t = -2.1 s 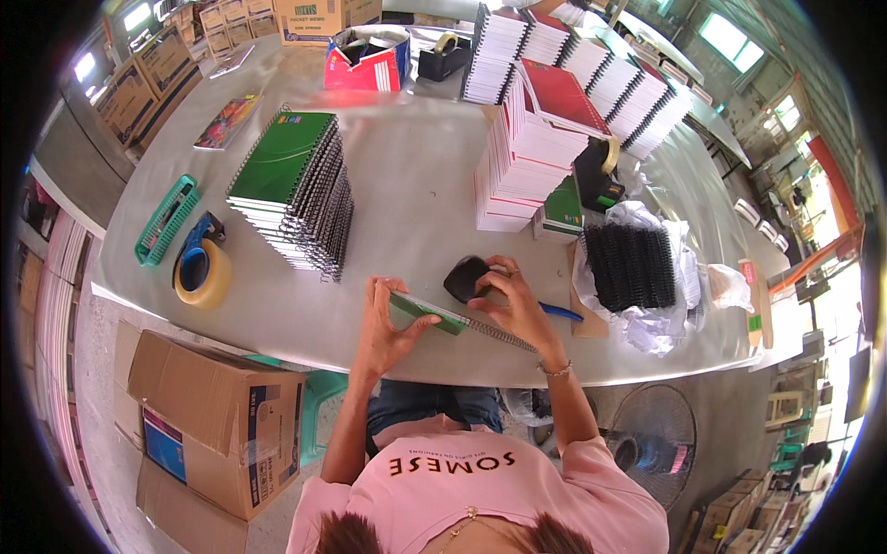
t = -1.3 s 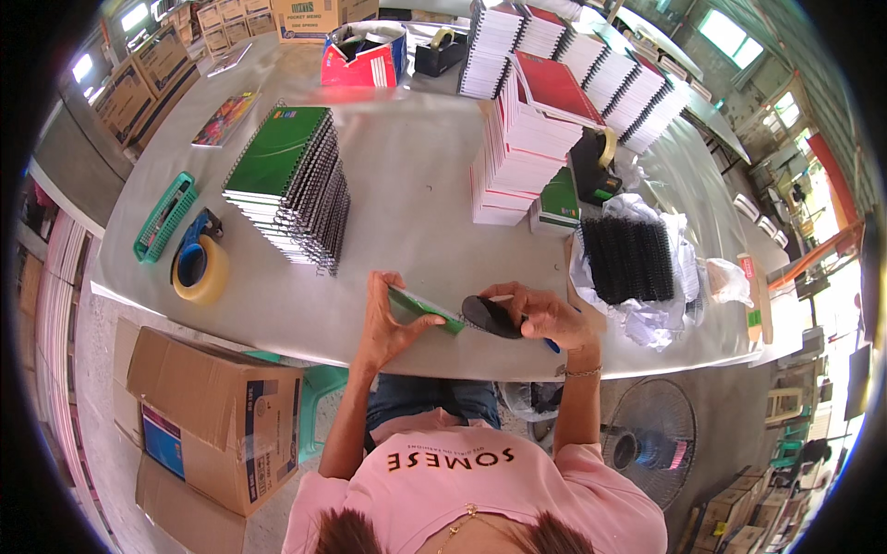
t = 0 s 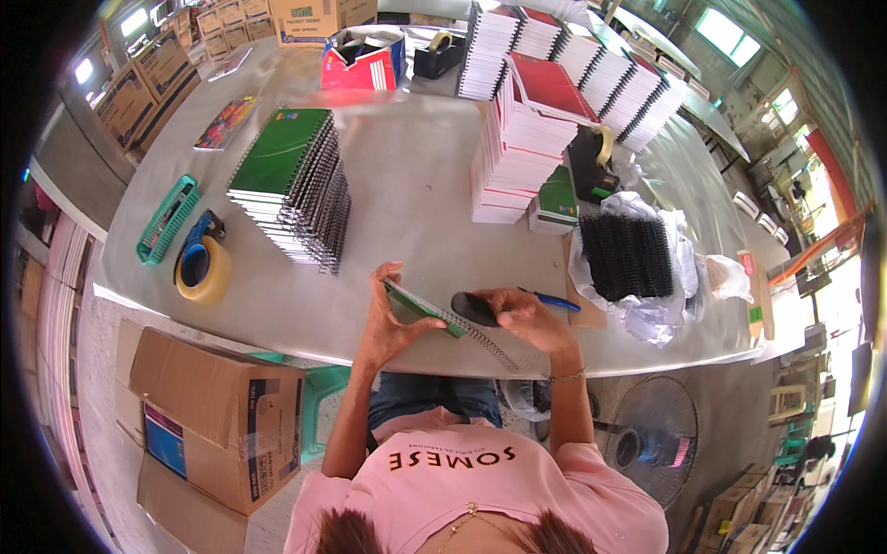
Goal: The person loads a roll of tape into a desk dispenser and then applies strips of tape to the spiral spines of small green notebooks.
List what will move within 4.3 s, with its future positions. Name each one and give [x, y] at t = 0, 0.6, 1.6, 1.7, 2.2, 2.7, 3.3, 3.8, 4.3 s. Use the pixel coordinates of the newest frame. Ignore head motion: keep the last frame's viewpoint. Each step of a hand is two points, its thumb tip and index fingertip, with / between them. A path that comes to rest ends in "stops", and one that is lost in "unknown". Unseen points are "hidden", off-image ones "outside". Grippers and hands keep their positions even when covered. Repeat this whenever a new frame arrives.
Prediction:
small green spiral notebook: [424, 309] [426, 312] [430, 314] [426, 310] [425, 308] [439, 315] [456, 303] stops
black rounded pad: [475, 309] [468, 316] [465, 305] [464, 331] [454, 315] [445, 290] [477, 268] stops
blue-handled pliers: [552, 299] [552, 299] [552, 299] [552, 299] [552, 299] [552, 299] [544, 309] [420, 328] [429, 331]
left hand: [442, 326]/[395, 264] [446, 330]/[401, 274] [451, 336]/[410, 280] [452, 338]/[412, 281] [454, 339]/[415, 282] [458, 336]/[419, 277] [430, 295]/[426, 286] [424, 301]/[426, 288] [419, 305]/[421, 292]
right hand: [489, 325]/[494, 320] [495, 334]/[495, 325] [484, 344]/[485, 326] [491, 361]/[488, 339] [476, 337]/[476, 322] [461, 313]/[465, 297] [540, 320]/[554, 294] [429, 339]/[436, 308] [427, 339]/[433, 313]

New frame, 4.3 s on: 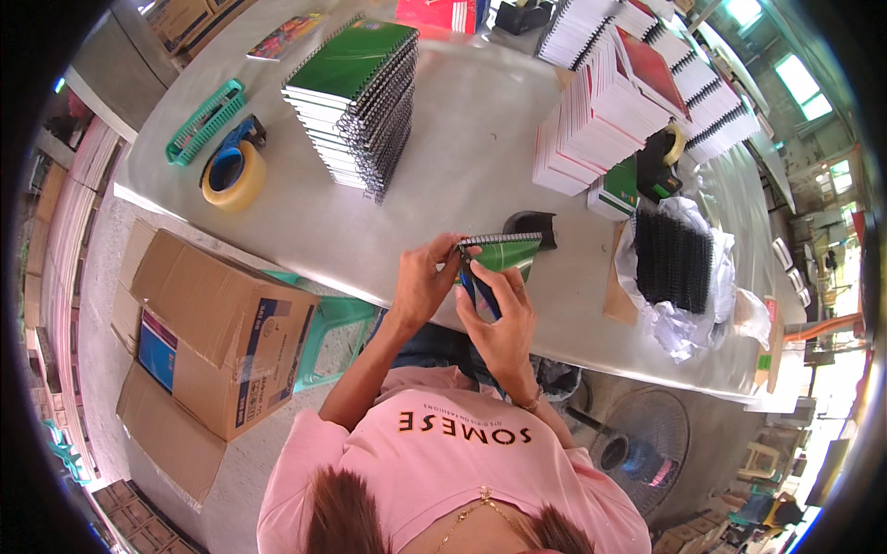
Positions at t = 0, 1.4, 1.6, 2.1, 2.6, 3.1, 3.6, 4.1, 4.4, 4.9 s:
small green spiral notebook: [502, 255] [350, 53] [353, 53] [358, 53] [354, 47] [350, 48] [359, 62] [359, 60] [357, 52] [357, 52]
blue-handled pliers: [475, 283] [583, 271] [586, 272] stops
left hand: [460, 253]/[465, 240] [269, 66]/[266, 69] [273, 66]/[273, 67] [281, 63]/[280, 65] [290, 60]/[287, 56] [306, 53]/[296, 55] [419, 71]/[376, 23] [400, 66]/[360, 21] [428, 61]/[379, 4] [488, 256]/[486, 214]
right hand: [462, 290]/[475, 265] [569, 276]/[588, 260] [570, 276]/[590, 260] [571, 276]/[591, 261] [574, 275]/[592, 260] [575, 274]/[593, 259] [572, 271]/[592, 258] [571, 271]/[591, 258] [596, 250]/[609, 241] [617, 180]/[628, 194]

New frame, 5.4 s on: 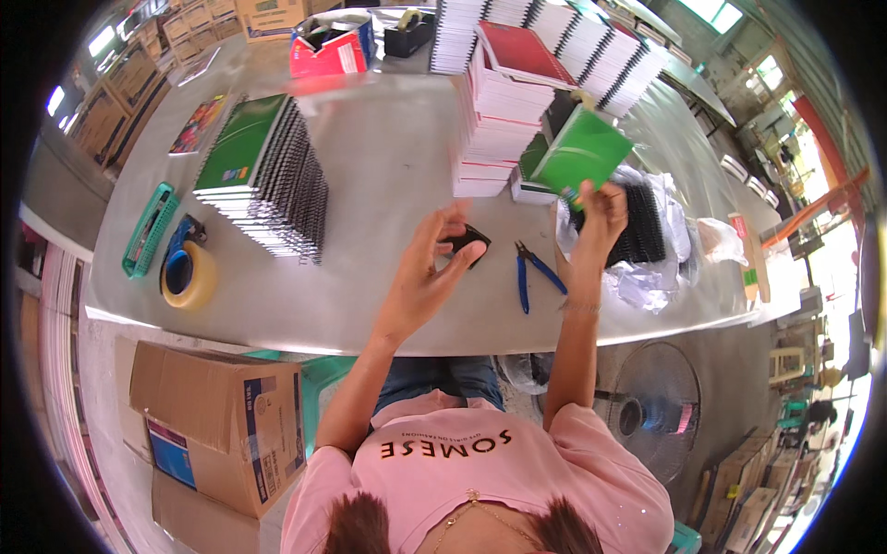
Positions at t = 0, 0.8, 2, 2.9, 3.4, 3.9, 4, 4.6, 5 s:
small green notebook: [582, 155] [405, 281] [406, 281] [408, 285] [409, 283] stops
black spiral coil: hidden hidden [663, 236] [484, 284] [482, 278] [480, 278] [478, 277] [470, 275] [466, 276]
left hand: [476, 245]/[467, 214] [407, 288]/[409, 269] [450, 285]/[422, 271] [449, 287]/[425, 275] [451, 288]/[427, 274] [452, 284]/[426, 271] [451, 284]/[426, 271] [446, 286]/[425, 269] [419, 274]/[383, 246]
right hand: [583, 186]/[588, 187] [639, 242]/[647, 237] [667, 234]/[667, 231] [469, 287]/[467, 278] [466, 283]/[470, 268] [466, 284]/[467, 269] [467, 282]/[466, 268] [464, 281]/[464, 270] [470, 271]/[464, 266]

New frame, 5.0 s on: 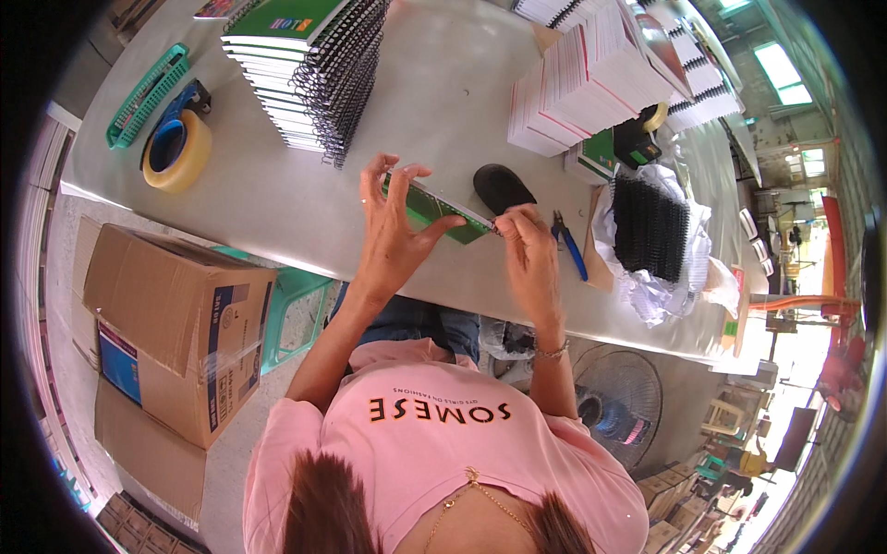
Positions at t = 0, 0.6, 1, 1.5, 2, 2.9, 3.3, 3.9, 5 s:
black rounded pad: [503, 190] [490, 183] [517, 216] [501, 225] [520, 242] [500, 276] [488, 277] [488, 276] [470, 252]
small green notebook: [441, 211] [433, 216] [434, 214] [435, 214] [444, 223] [432, 231] [432, 234] [435, 237] [431, 230]
black spiral coil: [502, 230] [499, 254] [504, 260] [515, 262] [512, 275] [464, 259] [453, 254] [451, 253] [484, 290]
left hand: [454, 212]/[429, 169] [441, 231]/[414, 178] [449, 234]/[407, 158] [450, 237]/[406, 157] [449, 248]/[433, 183] [450, 261]/[427, 204] [450, 264]/[427, 209] [451, 272]/[431, 221] [450, 276]/[439, 188]
right hand: [508, 227]/[503, 219] [492, 217]/[500, 194] [564, 221]/[541, 225] [508, 256]/[523, 249] [562, 249]/[531, 247] [523, 315]/[512, 290] [504, 317]/[510, 295] [511, 323]/[516, 302] [484, 287]/[490, 267]

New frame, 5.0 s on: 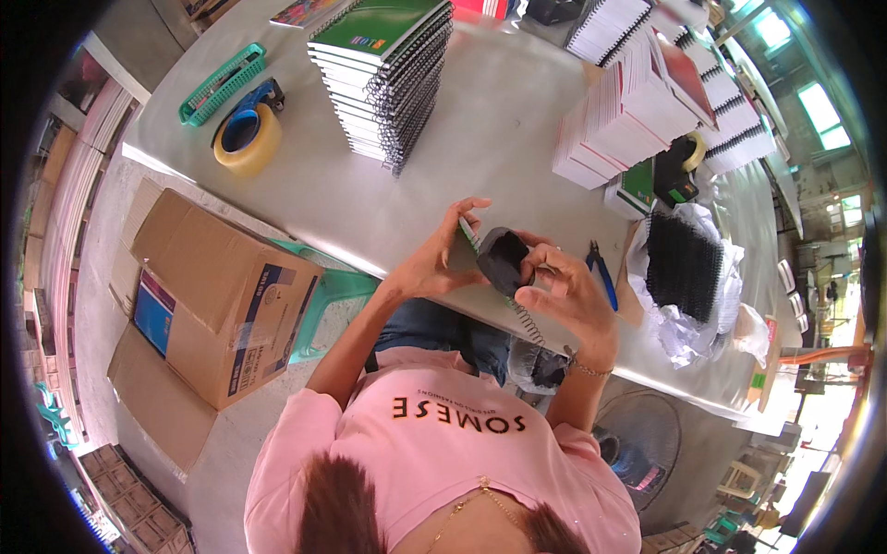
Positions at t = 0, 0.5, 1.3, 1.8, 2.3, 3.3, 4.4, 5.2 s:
black rounded pad: [504, 260] [516, 226] [549, 214] stops
blue-handled pliers: [599, 270] [599, 270] [533, 281] [469, 268] [527, 302] [597, 257] [598, 258] [609, 263]
small green notebook: [473, 242] [493, 261] [505, 245] [513, 247] [510, 239] [375, 16] [388, 39] [383, 24]
black spiral coil: [516, 305] [508, 275] [521, 243] [522, 235] [526, 223] [413, 18] [416, 47] [416, 37]
left hand: [485, 287]/[484, 205] [497, 280]/[490, 208] [484, 232]/[484, 222] [465, 239]/[481, 225] [480, 230]/[481, 211] outside [462, 16]/[459, 17] outside/[388, 0]
right hand: [514, 296]/[523, 280] [509, 253]/[522, 240] [511, 294]/[539, 259] [458, 289]/[479, 251] [533, 288]/[523, 260] [586, 258]/[595, 246] [590, 256]/[597, 244] [442, 31]/[459, 22]

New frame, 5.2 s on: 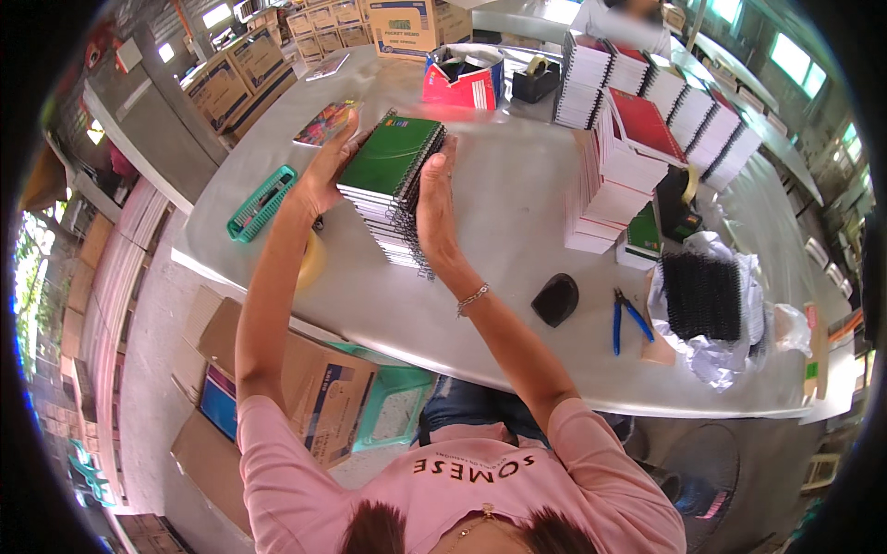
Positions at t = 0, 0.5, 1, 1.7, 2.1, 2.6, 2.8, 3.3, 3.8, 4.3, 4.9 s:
small green notebook: [644, 230] [644, 230] [644, 230] [677, 200] [607, 284] [516, 314] [518, 308] [522, 298] [524, 299] [525, 296] [531, 298]
black spiral coil: hidden hidden hidden hidden hidden hidden [742, 319] [638, 326] [584, 316] [582, 317] [578, 304]
left hand: [355, 107]/[388, 128] [367, 110]/[392, 128] [210, 108]/[249, 77] [551, 319]/[557, 288] [589, 287]/[596, 262] [537, 328]/[529, 308] [552, 323]/[533, 300] [551, 315]/[537, 294] [554, 318]/[542, 292] [556, 316]/[543, 291] [535, 299]/[523, 266]
right hand: [435, 158]/[449, 138] [432, 150]/[452, 136] [650, 201]/[666, 201] [675, 205]/[684, 210] [628, 297]/[638, 288] [728, 335]/[736, 330] [741, 325]/[747, 322] [637, 305]/[636, 295] [570, 317]/[574, 304] [570, 315]/[571, 305] [569, 302]/[573, 300]

